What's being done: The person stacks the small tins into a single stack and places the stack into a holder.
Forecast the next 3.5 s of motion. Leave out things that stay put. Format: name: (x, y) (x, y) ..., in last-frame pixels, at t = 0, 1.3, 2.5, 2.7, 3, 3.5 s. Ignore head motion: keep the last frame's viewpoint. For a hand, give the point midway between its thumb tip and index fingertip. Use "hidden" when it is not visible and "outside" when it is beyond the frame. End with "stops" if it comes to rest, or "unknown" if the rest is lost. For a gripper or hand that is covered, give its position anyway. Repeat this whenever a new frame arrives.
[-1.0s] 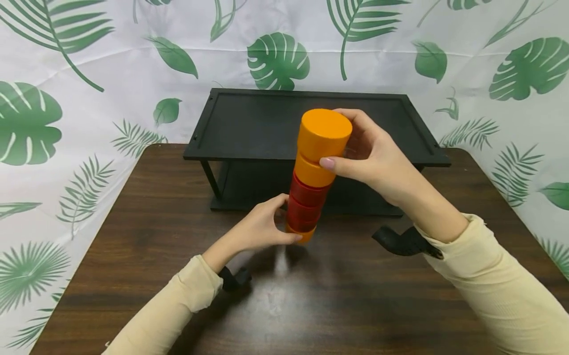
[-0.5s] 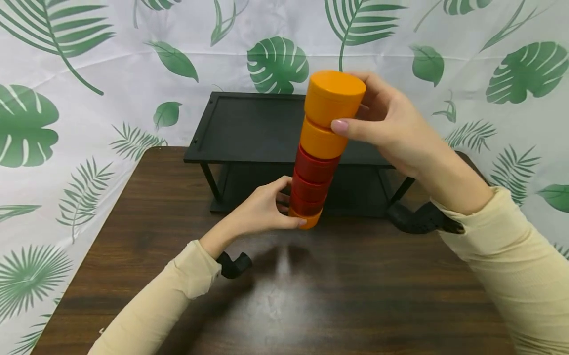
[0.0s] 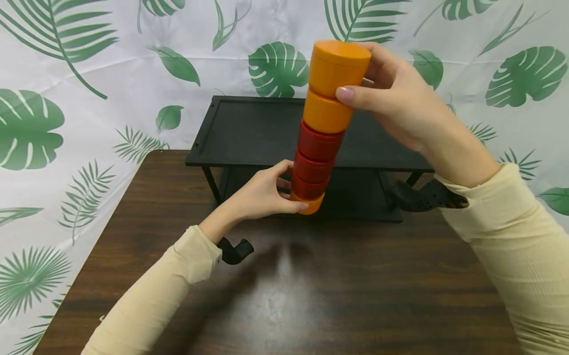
stack of orange and red tins: (323, 133) (321, 73) (316, 67) (314, 67) (312, 68) hidden
left hand: (308, 189) (309, 144) (305, 131) stops
right hand: (341, 75) (330, 8) (322, 9) stops

